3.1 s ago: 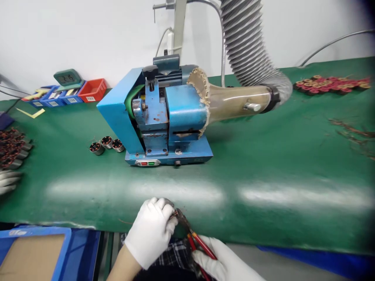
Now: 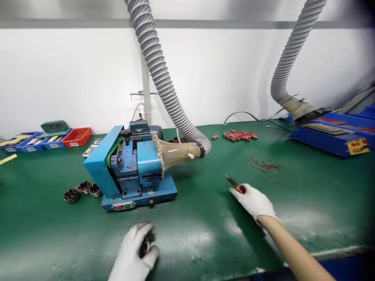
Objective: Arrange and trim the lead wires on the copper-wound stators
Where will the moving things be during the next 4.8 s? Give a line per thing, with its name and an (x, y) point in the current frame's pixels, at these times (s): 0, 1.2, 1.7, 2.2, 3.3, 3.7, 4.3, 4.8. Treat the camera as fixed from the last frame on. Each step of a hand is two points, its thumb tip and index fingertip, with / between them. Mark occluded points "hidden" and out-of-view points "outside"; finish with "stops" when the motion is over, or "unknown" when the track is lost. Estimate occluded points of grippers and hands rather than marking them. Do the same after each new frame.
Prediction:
red-handled cutting pliers: (237, 187) (230, 194) stops
copper-wound stator: (96, 190) (96, 190) (96, 190) (90, 243) (115, 258) (116, 261) (117, 263) (121, 261)
left hand: (148, 247)/(148, 229) (152, 264)/(156, 241) (93, 229)/(93, 207) (97, 243)/(94, 243) (118, 274)/(114, 236) (122, 271)/(110, 241) (127, 270)/(119, 249) outside/(127, 248)
right hand: (234, 186)/(240, 189) (190, 209)/(187, 205) unknown

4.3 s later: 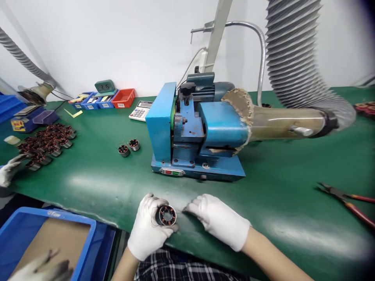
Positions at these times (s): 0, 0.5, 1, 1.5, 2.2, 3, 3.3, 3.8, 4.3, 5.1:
copper-wound stator: (166, 216) (170, 216) (174, 216) (179, 217) (176, 217) (174, 232) (176, 229) (179, 234) (178, 222) (174, 213)
left hand: (173, 224)/(167, 205) (201, 266)/(196, 219) (172, 223)/(178, 198) (176, 219)/(182, 212) (176, 224)/(177, 206) (179, 242)/(175, 210) (180, 238)/(189, 228) (181, 239)/(181, 219) (164, 223)/(178, 210) (179, 234)/(159, 199)
right hand: (198, 212)/(187, 213) (192, 221)/(176, 207) (177, 221)/(169, 205) (181, 214)/(183, 222) (184, 215)/(179, 214) (187, 220)/(187, 225) (191, 217)/(187, 226) (192, 224)/(191, 231) (179, 214)/(180, 220) (182, 223)/(182, 202)

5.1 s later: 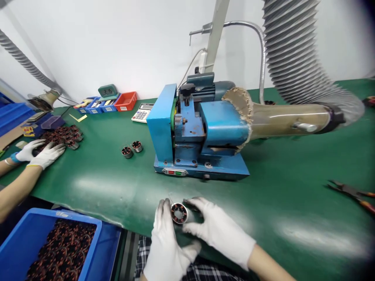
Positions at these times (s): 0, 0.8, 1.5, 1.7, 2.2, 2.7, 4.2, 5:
copper-wound stator: (179, 213) (182, 217) (183, 222) (183, 222) (183, 223) (184, 232) (183, 218) (176, 217)
left hand: (184, 234)/(163, 199) (187, 226)/(180, 199) (191, 234)/(183, 216) (192, 235)/(179, 222) (190, 238)/(184, 205) (191, 233)/(190, 219) (183, 229)/(178, 221) (179, 228)/(177, 199)
right hand: (187, 223)/(186, 202) (205, 205)/(202, 191) (199, 207)/(193, 196) (195, 215)/(195, 218) (198, 216)/(194, 197) (205, 234)/(201, 237) (201, 215)/(199, 224) (203, 226)/(192, 208)

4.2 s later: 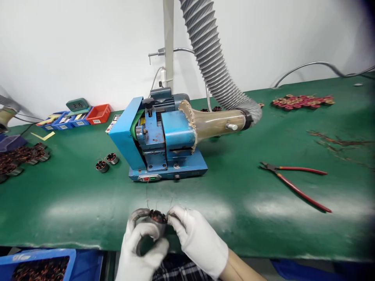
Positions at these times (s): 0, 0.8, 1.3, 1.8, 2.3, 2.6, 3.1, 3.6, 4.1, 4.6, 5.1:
copper-wound stator: (156, 222) (153, 224) (152, 227) (152, 229) (152, 228) (152, 232) (151, 226) (151, 238) (156, 234) (155, 226) hidden
left hand: (157, 234)/(151, 226) (157, 234)/(153, 206) (159, 235)/(153, 214) (160, 237)/(155, 214) (158, 238)/(155, 215) (155, 246)/(154, 217) (152, 242)/(150, 231) (153, 241)/(152, 222) (151, 237)/(152, 216) (159, 233)/(154, 214) (183, 259)/(162, 204)
right hand: (170, 216)/(170, 224) (174, 225)/(166, 210) (172, 214)/(173, 208) (167, 215)/(167, 214) (171, 230)/(165, 228) (165, 234)/(173, 235) (166, 221)/(171, 231) (164, 227)/(175, 236) (166, 227)/(171, 234) (184, 214)/(180, 219) (170, 234)/(157, 222)

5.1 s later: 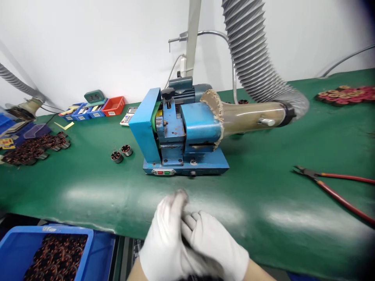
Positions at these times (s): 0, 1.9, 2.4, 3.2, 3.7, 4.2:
red-handled cutting pliers: (317, 177) (213, 248) (218, 244) (224, 251) (212, 241) (216, 234)
copper-wound stator: hidden (190, 225) (175, 214) (188, 216) (190, 223) (187, 220)
left hand: (199, 255)/(179, 199) (187, 227)/(192, 227) (181, 216)/(176, 198) (183, 220)/(191, 214) (183, 227)/(192, 224) (180, 221)/(187, 219)
right hand: (183, 229)/(170, 215) (211, 264)/(207, 263) (215, 258)/(204, 251) (222, 267)/(211, 256) (207, 254)/(197, 250) (210, 251)/(199, 246)

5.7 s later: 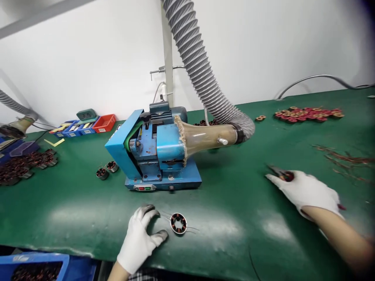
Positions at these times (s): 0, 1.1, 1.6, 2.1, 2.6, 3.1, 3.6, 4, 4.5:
copper-wound stator: (178, 223) (201, 217) hidden hidden hidden hidden hidden hidden hidden
copper-wound stator: (102, 174) (102, 174) (102, 174) (128, 212) (144, 221) (144, 223) (149, 224) (142, 221) (145, 223)
left hand: (161, 230)/(158, 212) (138, 196)/(137, 192) (112, 192)/(103, 179) (131, 215)/(128, 214) (144, 227)/(144, 223) (147, 224)/(143, 217) (141, 224)/(145, 214) (133, 216)/(134, 217) (143, 239)/(133, 205)

